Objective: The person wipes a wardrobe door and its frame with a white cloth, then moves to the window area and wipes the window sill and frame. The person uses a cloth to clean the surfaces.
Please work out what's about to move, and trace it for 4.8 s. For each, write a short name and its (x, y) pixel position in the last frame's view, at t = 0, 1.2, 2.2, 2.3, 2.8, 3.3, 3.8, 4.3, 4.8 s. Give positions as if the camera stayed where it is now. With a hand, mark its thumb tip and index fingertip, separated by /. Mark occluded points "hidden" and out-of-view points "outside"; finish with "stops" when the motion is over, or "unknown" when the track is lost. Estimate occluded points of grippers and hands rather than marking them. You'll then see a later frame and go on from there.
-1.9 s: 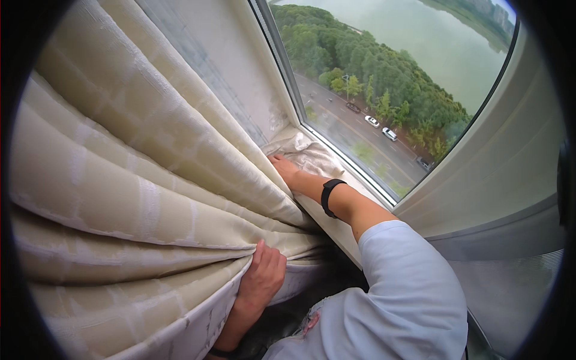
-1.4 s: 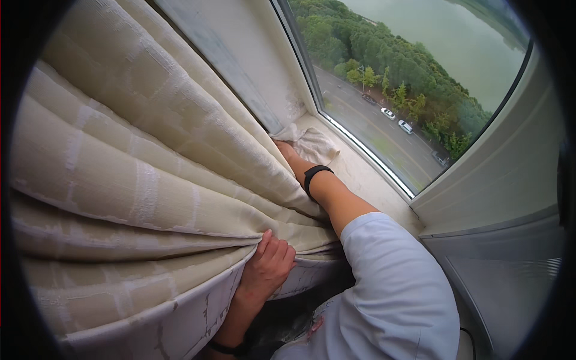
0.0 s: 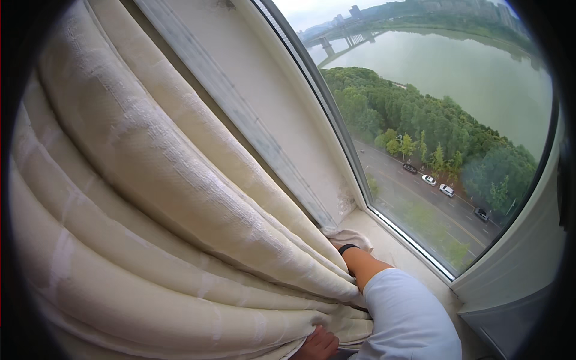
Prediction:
white cloth: (353, 239) (439, 337) (419, 278) (423, 287) (396, 272) (374, 227) (428, 309) (490, 359) hidden
beige patterned curtain: (153, 216) outside outside outside outside outside outside outside outside
left hand: (330, 346)/(329, 340) (332, 342)/(330, 335) (338, 334)/(331, 329) (337, 335)/(330, 329) (330, 343)/(328, 336) (330, 344)/(327, 336) (334, 333)/(330, 328) (337, 329)/(333, 325) (329, 327)/(328, 324)
right hand: (316, 241)/(310, 233) (425, 341)/(429, 325) (421, 275)/(428, 261) (428, 289)/(436, 277) (373, 270)/(384, 245) (352, 236)/(359, 219) (426, 308)/(437, 292) (490, 352)/(494, 344) unknown

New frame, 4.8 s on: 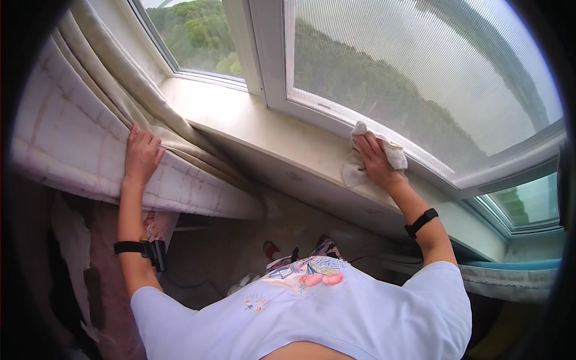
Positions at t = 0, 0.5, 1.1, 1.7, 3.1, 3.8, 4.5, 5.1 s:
white cloth: (373, 157) (318, 127) (450, 211) (486, 215) (502, 239) (497, 218) (502, 192) (482, 191)
beige patterned curtain: (99, 130) (96, 117) (161, 157) (501, 134) stops
left hand: (162, 150)/(158, 144) (165, 150)/(161, 145) (179, 149)/(176, 136) (381, 205)/(389, 199) (367, 163)/(371, 155) (390, 177)/(397, 169) (397, 172)/(405, 169) (381, 165)/(387, 164)
right hand: (364, 155)/(358, 139) (291, 122)/(286, 106) (450, 205)/(454, 196) (468, 206)/(475, 201) (517, 240)/(511, 237) (512, 224)/(507, 219) (505, 201)/(499, 190) (457, 198)/(463, 192)

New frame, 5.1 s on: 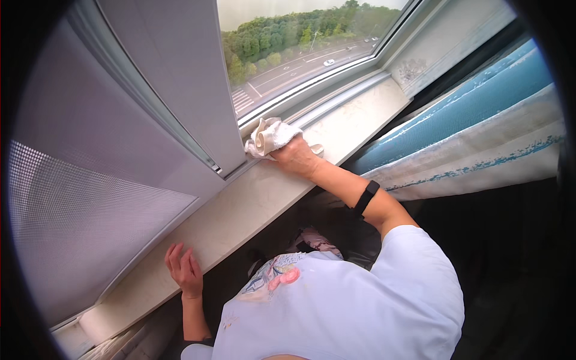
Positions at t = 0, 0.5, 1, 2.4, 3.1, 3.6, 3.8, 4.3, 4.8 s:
white cloth: (272, 138) (379, 77) (270, 118) (360, 90) stops
sliding glass window panel: (288, 49) (288, 49) (288, 49) (243, 51) (226, 11) (199, 18) (101, 30) (176, 114) (176, 114)
left hand: (190, 257)/(191, 251) (252, 210)/(253, 201) (274, 186)/(277, 177) (235, 231)/(231, 220) (219, 243)/(213, 235) (219, 249)/(215, 240) (220, 247)/(215, 238) (219, 246)/(215, 236) (302, 171)/(302, 157)
right hand: (274, 154)/(270, 143) (366, 89)/(367, 83) (262, 144)/(245, 141) (405, 37)/(396, 34) (347, 15)/(314, 17) (232, 40)/(214, 49) (205, 44)/(181, 60) (297, 75)/(300, 54) (380, 84)/(381, 77)

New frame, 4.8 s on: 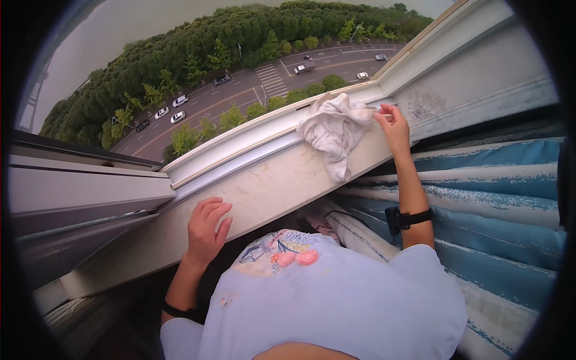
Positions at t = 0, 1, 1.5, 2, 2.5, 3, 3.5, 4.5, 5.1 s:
white cloth: (335, 130) (359, 111) (334, 118) (336, 119) (277, 125) (325, 120) (302, 128) (178, 119) (192, 165)
left hand: (228, 217)/(228, 206) (365, 90)/(361, 95) (389, 115)/(390, 107) (387, 123)/(389, 117) (304, 155)/(306, 147) (392, 126)/(392, 119) (339, 137)/(338, 132) (151, 77)/(156, 78) (188, 193)/(187, 188)
right hand: (375, 115)/(381, 105) (403, 124)/(402, 118) (393, 138)/(393, 134) (391, 139)/(391, 135) (392, 140)/(391, 137) (393, 141)/(392, 138) (397, 139)/(395, 135) stops

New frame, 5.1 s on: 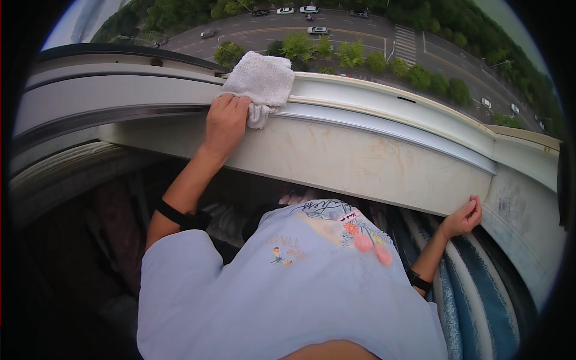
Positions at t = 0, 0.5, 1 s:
white cloth: (259, 85) (313, 81) (415, 22)
left hand: (245, 107)/(247, 102) (328, 111)/(333, 106) outside

